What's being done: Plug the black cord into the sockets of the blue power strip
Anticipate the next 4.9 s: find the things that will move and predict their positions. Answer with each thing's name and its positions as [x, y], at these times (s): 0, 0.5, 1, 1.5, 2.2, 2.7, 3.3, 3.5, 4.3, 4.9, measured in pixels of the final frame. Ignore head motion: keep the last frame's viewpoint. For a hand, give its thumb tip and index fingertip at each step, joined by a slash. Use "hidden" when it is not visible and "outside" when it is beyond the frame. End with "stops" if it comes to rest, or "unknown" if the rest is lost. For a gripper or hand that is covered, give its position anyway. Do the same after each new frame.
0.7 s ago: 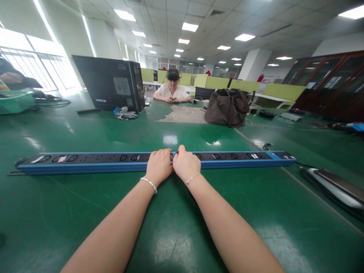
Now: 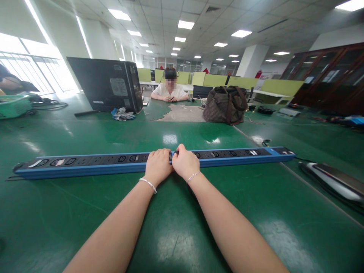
black power cord with plug: [176, 153] [177, 153] [200, 190] [195, 191] [192, 199] [194, 202] [194, 208] [195, 210] [200, 211] [142, 216]
left hand: [172, 158]/[171, 154] [174, 160]/[171, 154] [178, 165]/[170, 153] [178, 164]/[170, 152] [178, 163]/[171, 153] [177, 163]/[170, 153] [174, 154]/[171, 152] [178, 152]/[172, 150] [181, 151]/[175, 152] [144, 145]/[141, 147]
right hand: [176, 154]/[177, 152] [177, 152]/[179, 149] [184, 144]/[183, 143] [177, 152]/[177, 149] [175, 151]/[176, 154] [179, 152]/[177, 153] [195, 167]/[193, 154] [195, 167]/[195, 153] [190, 165]/[186, 155] [189, 165]/[186, 155]

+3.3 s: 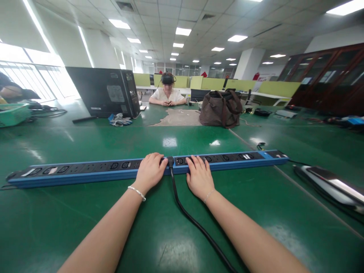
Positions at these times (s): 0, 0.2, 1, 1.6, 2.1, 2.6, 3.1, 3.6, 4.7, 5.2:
black power cord with plug: [185, 214] [186, 216] [190, 217] [131, 223] [135, 224] [135, 224] [136, 225] [138, 228] [135, 225] [121, 225]
left hand: [166, 159]/[164, 157] [169, 157]/[164, 156] [172, 156]/[167, 157] [135, 152]/[133, 154] [134, 158]/[127, 159] [136, 158]/[130, 161] [139, 160]/[132, 162] [139, 161]/[132, 162] [134, 153]/[125, 155] [122, 151]/[114, 154]
right hand: [188, 172]/[186, 159] [188, 172]/[188, 158] [182, 170]/[179, 160] stops

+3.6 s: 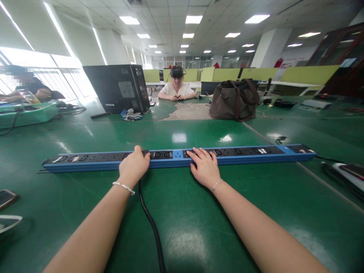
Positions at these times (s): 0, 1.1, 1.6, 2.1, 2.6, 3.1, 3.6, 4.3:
black power cord with plug: [148, 215] [145, 211] [132, 210] [111, 211] [82, 220] [84, 222] [84, 221] [89, 225]
left hand: [148, 153]/[142, 154] [143, 144]/[136, 147] [133, 142]/[126, 146] [117, 147]/[110, 150] [92, 148]/[86, 149] [91, 151]/[85, 153] [93, 152]/[86, 153] [96, 155]/[88, 157]

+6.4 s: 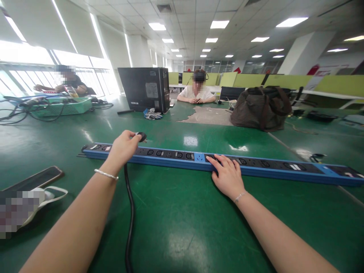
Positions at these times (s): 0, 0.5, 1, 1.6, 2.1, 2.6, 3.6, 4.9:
black power cord with plug: [133, 206] [159, 213] [158, 213] [158, 213] [156, 212] [155, 213] [158, 213] [156, 210]
left hand: [139, 136]/[136, 138] [167, 152]/[165, 152] [167, 151]/[163, 151] [169, 150]/[164, 150] [167, 150]/[162, 151] [169, 152]/[164, 152] [172, 151]/[166, 152] [172, 151]/[165, 152]

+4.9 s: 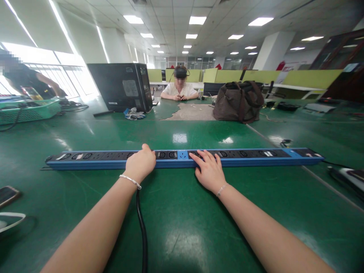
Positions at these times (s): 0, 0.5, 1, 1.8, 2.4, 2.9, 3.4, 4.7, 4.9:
black power cord with plug: [140, 216] [141, 217] [140, 215] [124, 205] [105, 210] [112, 213] [98, 216] [89, 221] [90, 221]
left hand: [154, 152]/[147, 153] [154, 151]/[147, 153] [153, 151]/[146, 154] [130, 134]/[120, 139] [125, 140]/[117, 147] [117, 145]/[109, 152] [108, 145]/[101, 150] [100, 151]/[92, 154] [100, 151]/[93, 154]

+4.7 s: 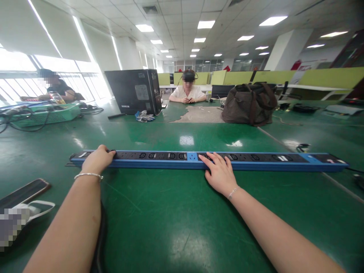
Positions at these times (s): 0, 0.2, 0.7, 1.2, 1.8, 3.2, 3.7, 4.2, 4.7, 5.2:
black power cord with plug: [104, 215] [105, 216] [105, 215] [105, 217] [104, 217] [110, 218] [108, 219] [115, 216] [124, 211] [153, 217]

